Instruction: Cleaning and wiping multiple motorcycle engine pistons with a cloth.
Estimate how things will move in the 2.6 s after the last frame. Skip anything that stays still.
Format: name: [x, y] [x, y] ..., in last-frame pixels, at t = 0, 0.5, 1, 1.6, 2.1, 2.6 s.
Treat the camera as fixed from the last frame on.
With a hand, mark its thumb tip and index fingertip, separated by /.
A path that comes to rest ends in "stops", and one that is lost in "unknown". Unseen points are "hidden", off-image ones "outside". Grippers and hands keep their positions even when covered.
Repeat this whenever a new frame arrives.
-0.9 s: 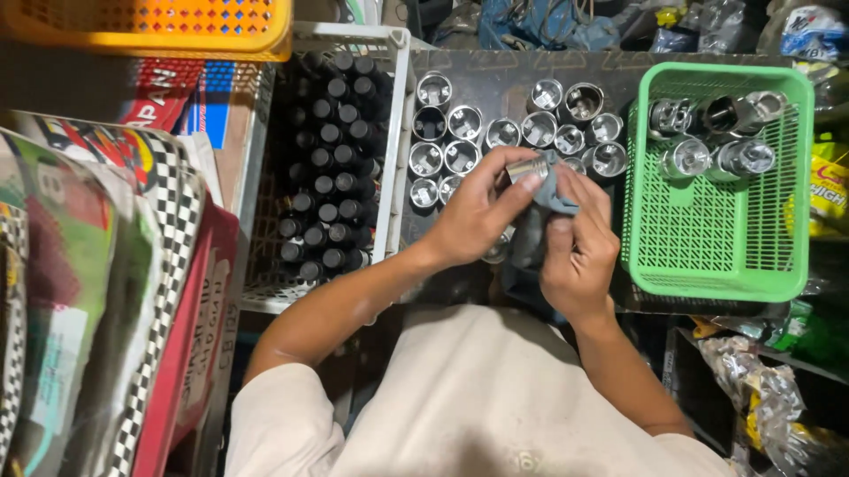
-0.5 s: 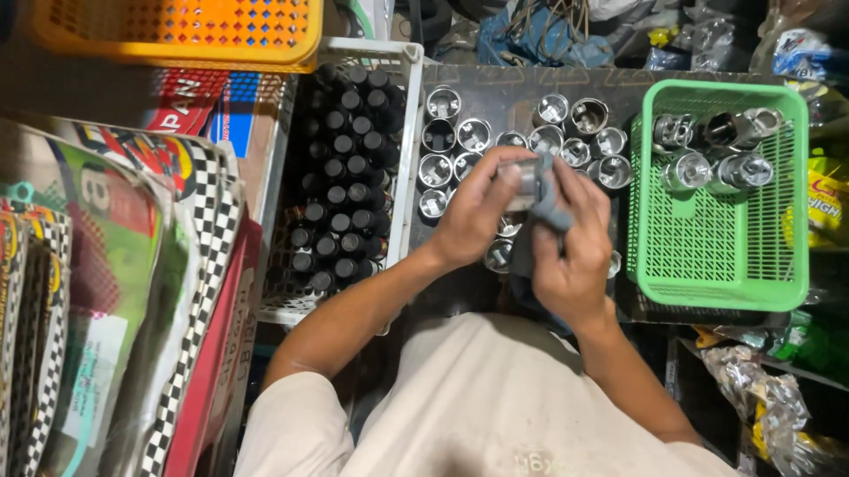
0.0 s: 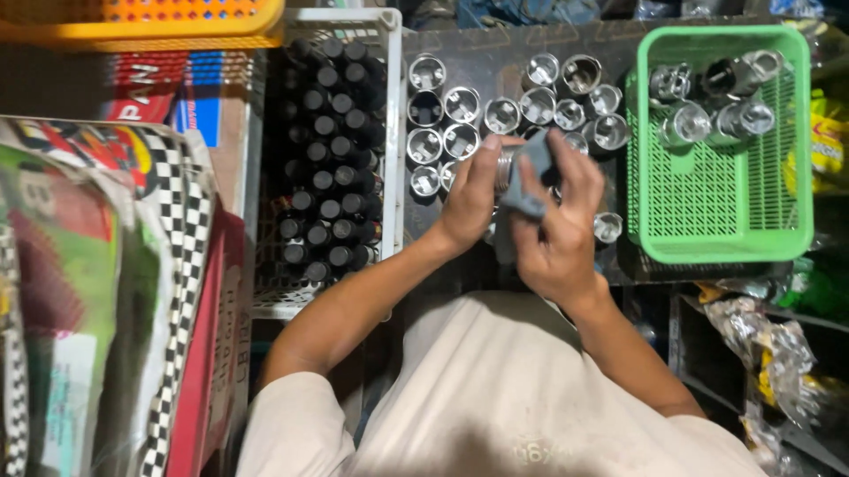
grey-blue cloth: [525, 193] [522, 195] [522, 179] [533, 183] [539, 182] [531, 182]
left hand: [496, 140]/[535, 147] [487, 134]/[531, 144] [501, 133]/[532, 147] [492, 136]/[528, 148] [513, 144]/[545, 159] [500, 137]/[538, 150]
right hand: [510, 202]/[514, 158] [509, 217]/[508, 167] [512, 199]/[513, 157] [520, 216]/[522, 175] [530, 200]/[534, 156] [519, 212]/[525, 168]

